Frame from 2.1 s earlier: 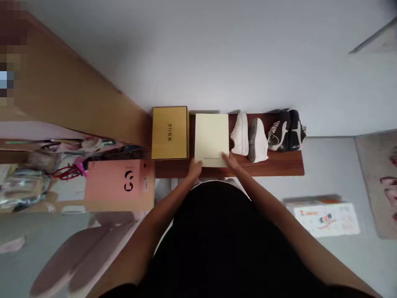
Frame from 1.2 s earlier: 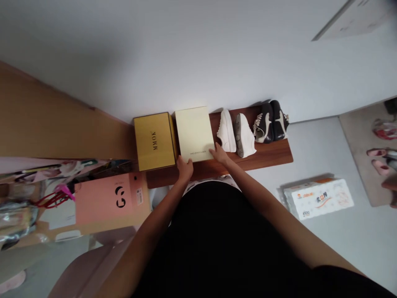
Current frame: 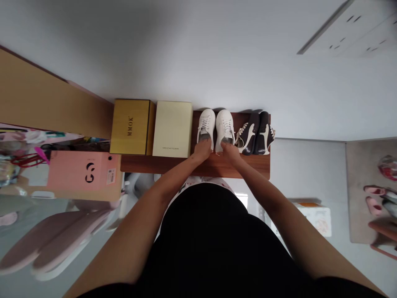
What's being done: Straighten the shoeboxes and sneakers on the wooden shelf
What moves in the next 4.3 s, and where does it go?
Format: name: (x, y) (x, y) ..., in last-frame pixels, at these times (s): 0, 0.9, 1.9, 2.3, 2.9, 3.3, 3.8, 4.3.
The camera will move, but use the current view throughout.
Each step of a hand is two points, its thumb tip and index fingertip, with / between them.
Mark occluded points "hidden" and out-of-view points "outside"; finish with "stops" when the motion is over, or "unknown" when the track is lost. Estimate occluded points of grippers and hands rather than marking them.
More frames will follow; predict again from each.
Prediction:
mustard yellow shoebox: (131, 127) (131, 127) (131, 127) (131, 127) (131, 127) (131, 127) (120, 131) (121, 134)
cream shoebox: (173, 129) (173, 129) (173, 129) (173, 129) (173, 129) (173, 129) (169, 135) (172, 142)
left hand: (212, 152)/(211, 145) (223, 149)/(225, 145) (252, 151)/(253, 147) (250, 147)/(250, 147) (199, 158)/(193, 167) (132, 155)/(133, 158) (108, 149)/(109, 146) (134, 165)/(140, 163)
right hand: (218, 154)/(221, 151) (242, 145)/(247, 141) (257, 151)/(260, 149) (256, 151)/(258, 148) (233, 158)/(233, 156) (183, 164)/(185, 165) (174, 153)/(183, 152) (160, 168)/(159, 167)

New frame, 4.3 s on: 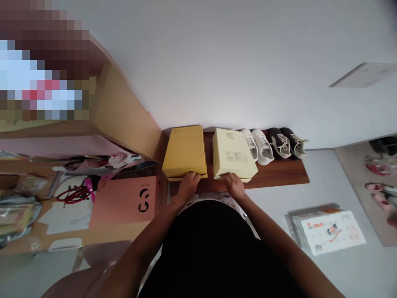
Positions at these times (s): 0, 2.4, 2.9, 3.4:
mustard yellow shoebox: (185, 152) (207, 144) stops
cream shoebox: (233, 154) (231, 145) stops
left hand: (198, 180)/(200, 179) (284, 156)/(283, 150) (285, 147)/(286, 148) (292, 155)/(285, 152)
right hand: (224, 179)/(221, 180) (294, 153)/(293, 150) (312, 143)/(309, 150) (307, 148)/(302, 152)

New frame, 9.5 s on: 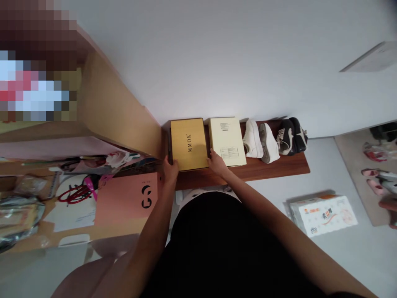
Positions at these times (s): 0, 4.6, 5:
right hand: (208, 158)/(211, 149) (270, 162)/(272, 155) (269, 158)/(270, 155)

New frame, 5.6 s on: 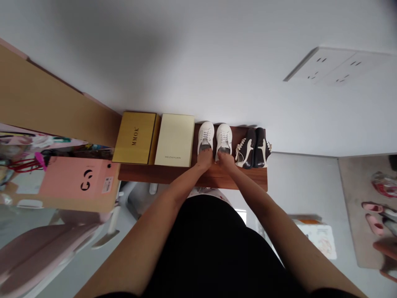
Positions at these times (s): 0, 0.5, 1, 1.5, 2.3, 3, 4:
left hand: (210, 157)/(210, 153) (210, 157)/(209, 154) (244, 170)/(242, 162) (250, 168)/(250, 164) (249, 159)/(251, 158) (172, 177)/(169, 185) unknown
right hand: (217, 163)/(218, 158) (216, 161)/(216, 158) (258, 166)/(266, 162) (260, 169)/(263, 167) (256, 162)/(257, 158) (207, 191)/(207, 190) (171, 163)/(182, 161)

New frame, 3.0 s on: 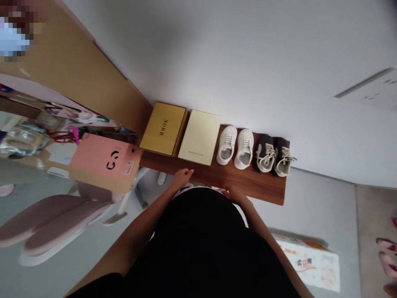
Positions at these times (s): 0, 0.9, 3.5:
right hand: (223, 193)/(222, 192) (197, 159)/(206, 159) (250, 158)/(246, 164)

